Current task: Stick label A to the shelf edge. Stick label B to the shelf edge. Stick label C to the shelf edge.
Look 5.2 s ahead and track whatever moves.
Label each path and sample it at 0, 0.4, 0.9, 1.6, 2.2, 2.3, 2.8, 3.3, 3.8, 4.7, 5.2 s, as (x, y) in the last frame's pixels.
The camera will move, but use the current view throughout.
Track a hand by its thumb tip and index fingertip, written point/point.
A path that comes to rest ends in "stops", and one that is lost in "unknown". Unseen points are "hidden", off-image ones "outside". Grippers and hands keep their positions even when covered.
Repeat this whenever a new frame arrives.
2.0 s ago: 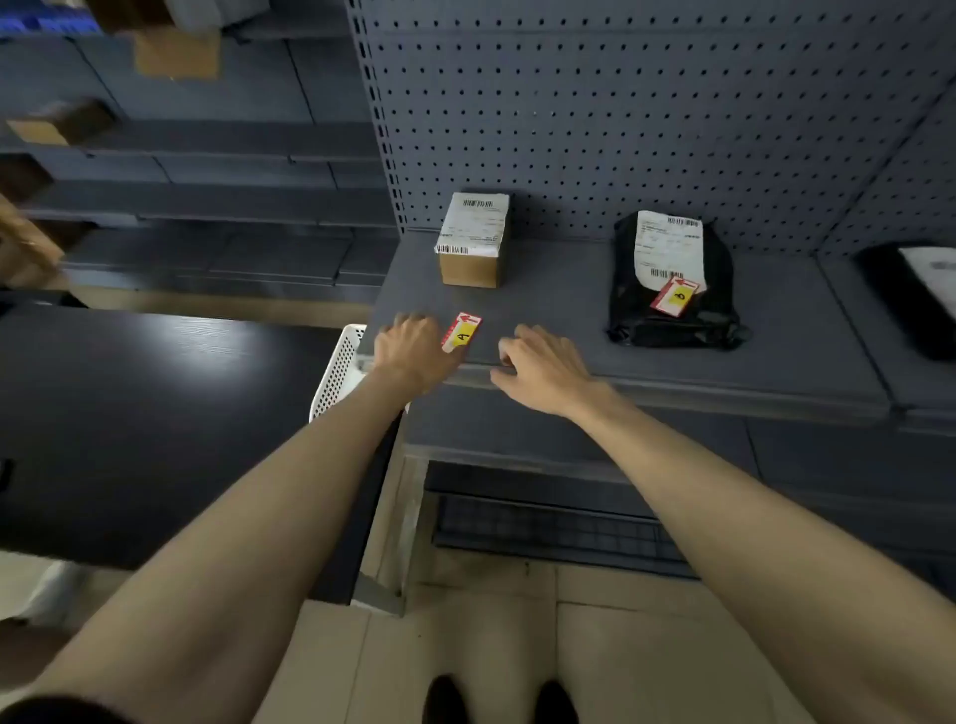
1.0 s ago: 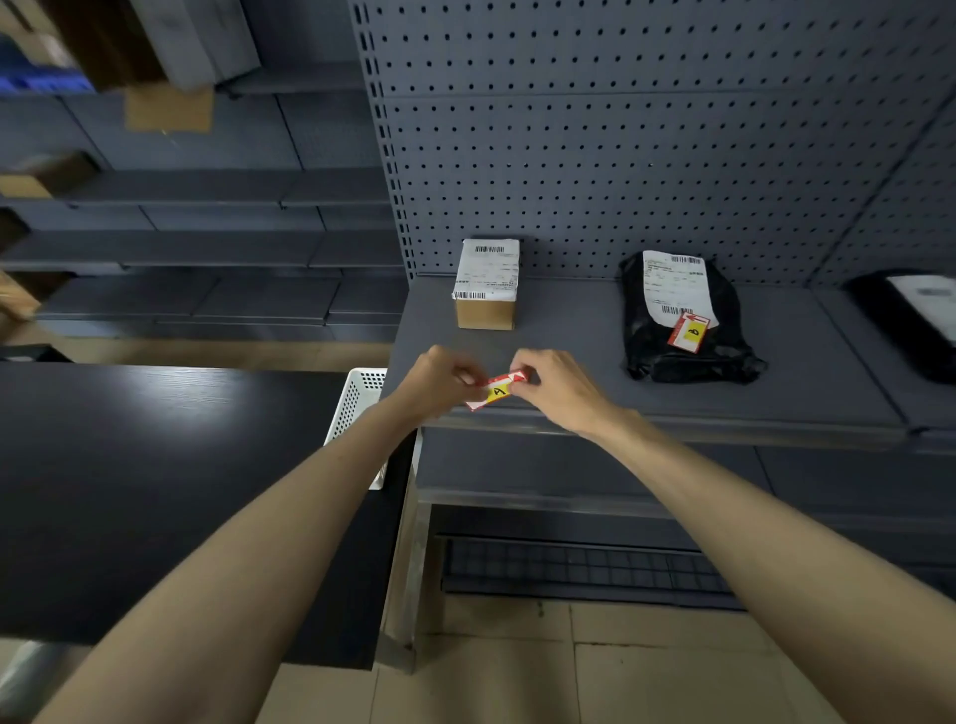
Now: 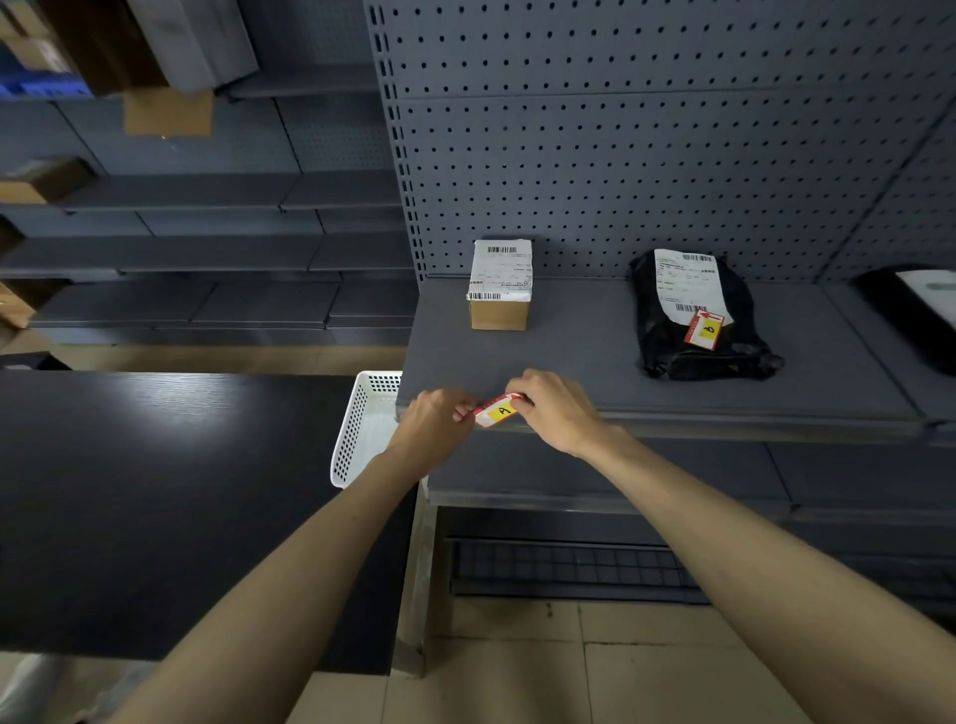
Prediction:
red and yellow label B: (704, 330) (704, 330) (704, 330) (716, 323) (768, 376) (774, 387) (761, 403) (735, 419) (773, 415) stops
left hand: (468, 414)/(473, 411) (486, 399)/(485, 404) (672, 342)/(656, 345) (716, 341)/(681, 327) (755, 398)/(739, 363) (745, 410)/(735, 386) (718, 437)/(716, 418) (715, 429)/(712, 418) (802, 397)/(787, 396) outside outside
right hand: (514, 396)/(509, 397) (518, 393)/(537, 379) (722, 354)/(728, 347) (776, 330)/(782, 333) (791, 369)/(787, 366) (795, 377)/(791, 376) (787, 395)/(781, 395) (757, 399)/(745, 401) (851, 395)/(854, 380) outside outside

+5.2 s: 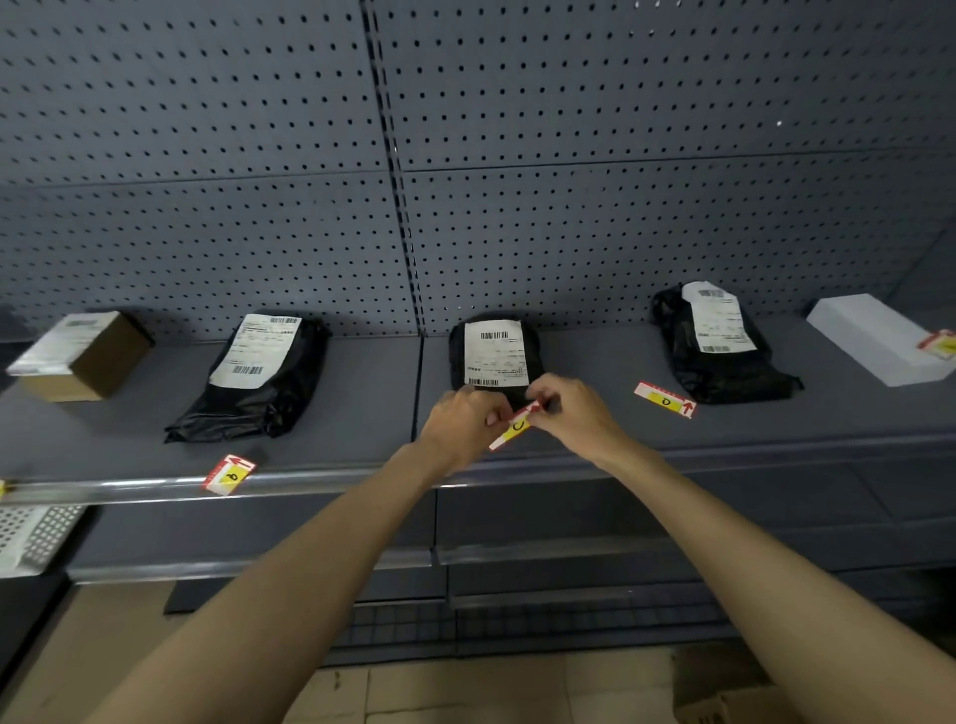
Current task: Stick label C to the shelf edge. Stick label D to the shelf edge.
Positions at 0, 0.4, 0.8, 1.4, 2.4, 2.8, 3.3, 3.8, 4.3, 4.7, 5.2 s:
red and yellow label C: (515, 425) (519, 453) (523, 457) (514, 459) (509, 462) (513, 461) stops
red and yellow label D: (665, 399) (665, 399) (665, 399) (665, 399) (665, 399) (665, 399) (668, 403) (659, 406) (727, 410) (779, 438) (782, 442)
left hand: (509, 418)/(509, 417) (496, 456)/(491, 453) (480, 485)/(488, 463) (482, 482)/(485, 461) (475, 464)/(478, 461) (567, 436)/(561, 442) (670, 406)/(670, 392) (658, 398)/(670, 377) (732, 410)/(746, 402) (792, 441)/(792, 433) (769, 462)/(764, 444)
right hand: (529, 419)/(525, 401) (538, 443)/(531, 447) (541, 447)/(533, 448) (532, 448)/(524, 450) (519, 447)/(525, 422) (621, 437)/(629, 429) (725, 415)/(731, 414) (730, 418)/(737, 414) (761, 412)/(754, 386) (829, 436)/(829, 438) (832, 437)/(816, 432)

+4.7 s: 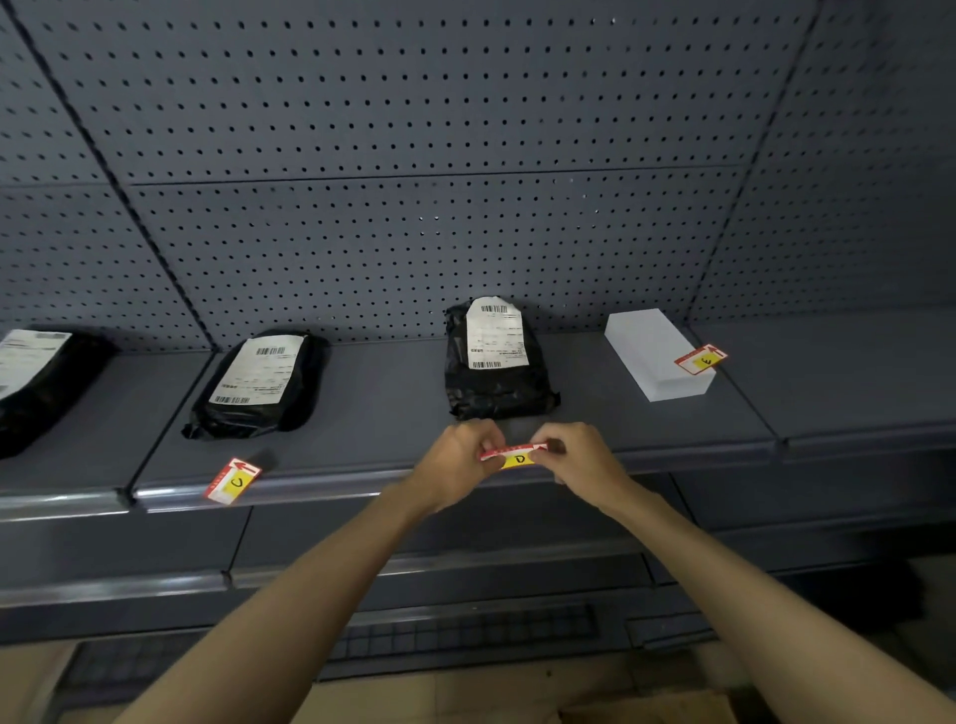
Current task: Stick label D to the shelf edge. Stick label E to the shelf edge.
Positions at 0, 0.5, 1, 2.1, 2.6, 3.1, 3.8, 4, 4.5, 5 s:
red and yellow label E: (701, 358) (701, 358) (701, 358) (701, 358) (701, 358) (701, 358) (709, 361) (721, 368) (731, 427) (725, 439)
left hand: (499, 460)/(499, 452) (477, 481)/(485, 462) (480, 495)/(484, 462) (477, 491)/(483, 471) (485, 465)/(488, 461) (641, 409)/(625, 406) (699, 374)/(684, 364) (681, 383)/(684, 380) (684, 445)/(683, 437) (689, 472)/(674, 461)
right hand: (534, 455)/(531, 456) (541, 456)/(533, 450) (541, 453)/(531, 449) (523, 458)/(522, 467) (528, 457)/(537, 436) (677, 435)/(696, 424) (753, 363)/(764, 364) (747, 357)/(761, 362) (743, 428)/(739, 421) (742, 434)/(741, 432)

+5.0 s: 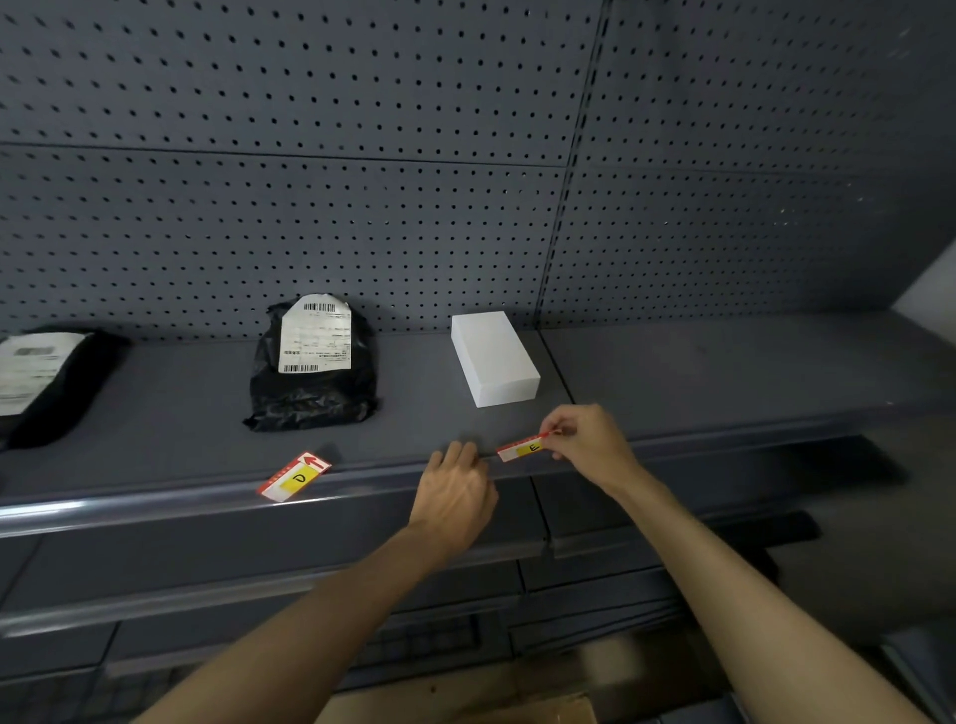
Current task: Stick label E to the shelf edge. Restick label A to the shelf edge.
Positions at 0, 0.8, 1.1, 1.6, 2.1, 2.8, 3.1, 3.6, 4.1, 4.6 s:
red and yellow label E: (523, 446) (516, 461) (515, 461) (544, 449) stops
left hand: (488, 481)/(482, 470) (494, 482)/(491, 470) (494, 476)/(492, 463) (357, 437)/(349, 425) outside outside outside outside outside outside
right hand: (544, 440)/(540, 438) (537, 448)/(530, 449) (538, 448)/(532, 439) (409, 422)/(428, 415) outside outside outside outside outside outside

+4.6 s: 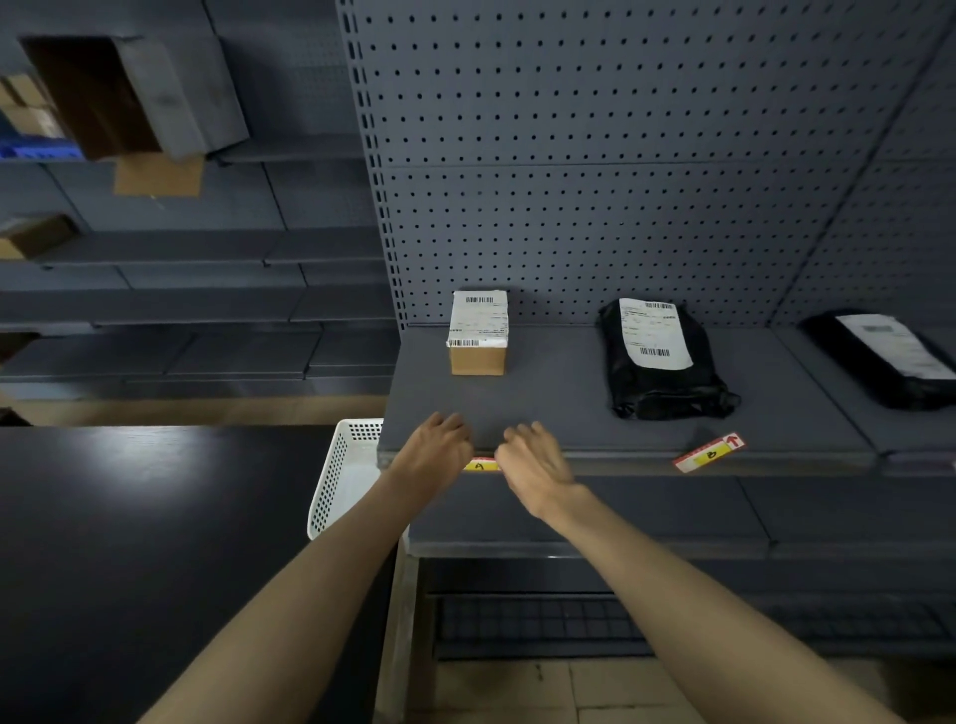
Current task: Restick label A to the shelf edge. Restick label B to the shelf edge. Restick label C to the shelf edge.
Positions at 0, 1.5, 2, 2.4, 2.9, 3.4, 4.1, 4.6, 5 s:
red and yellow label B: (708, 452) (713, 455) (707, 457) (697, 466) stops
left hand: (453, 446)/(457, 451) (697, 450)/(691, 445) (673, 449)/(684, 440) (661, 460)/(676, 453) (817, 428)/(780, 407) outside outside outside outside
right hand: (525, 469)/(512, 459) (750, 444)/(742, 433) (749, 442)/(741, 447) (749, 471)/(734, 464) (853, 437)/(856, 424) outside outside outside outside

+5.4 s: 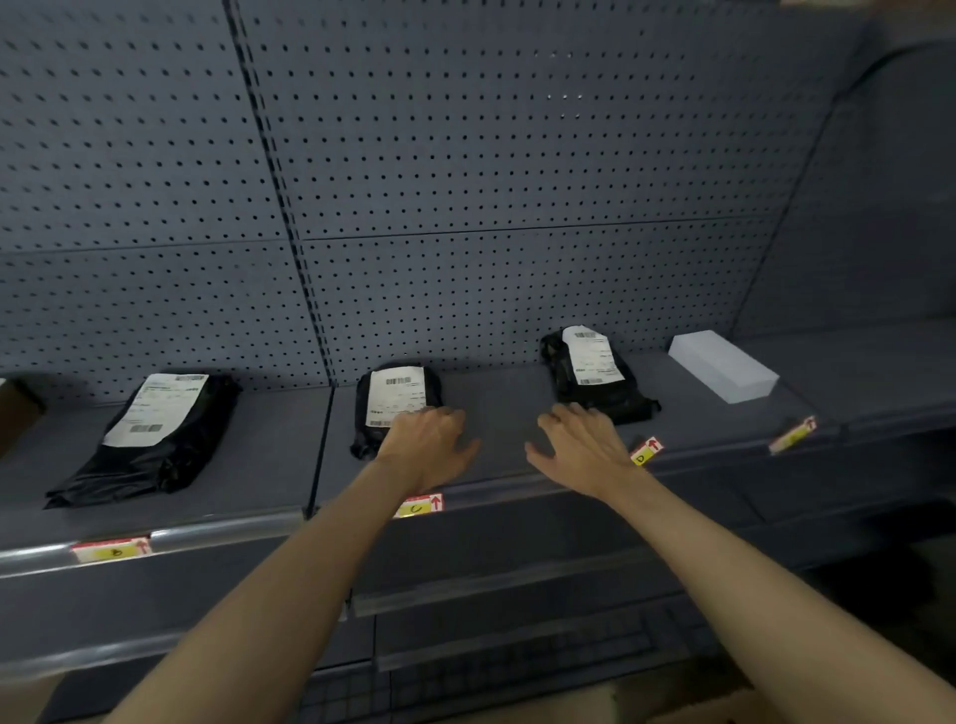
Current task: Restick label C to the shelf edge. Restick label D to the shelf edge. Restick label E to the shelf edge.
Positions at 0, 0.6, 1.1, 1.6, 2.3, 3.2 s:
red and yellow label D: (645, 452) (645, 458) (650, 461) (659, 468) (708, 459) (708, 459)
left hand: (481, 435)/(457, 430) (660, 439)/(628, 433) (636, 450)/(634, 449) (633, 484)/(642, 476) (754, 391)/(729, 385) (797, 425)/(801, 422)
right hand: (526, 441)/(547, 429) (668, 428)/(673, 421) (673, 442)/(666, 444) (686, 464)/(675, 465) (788, 389)/(788, 381) (827, 414)/(823, 423)

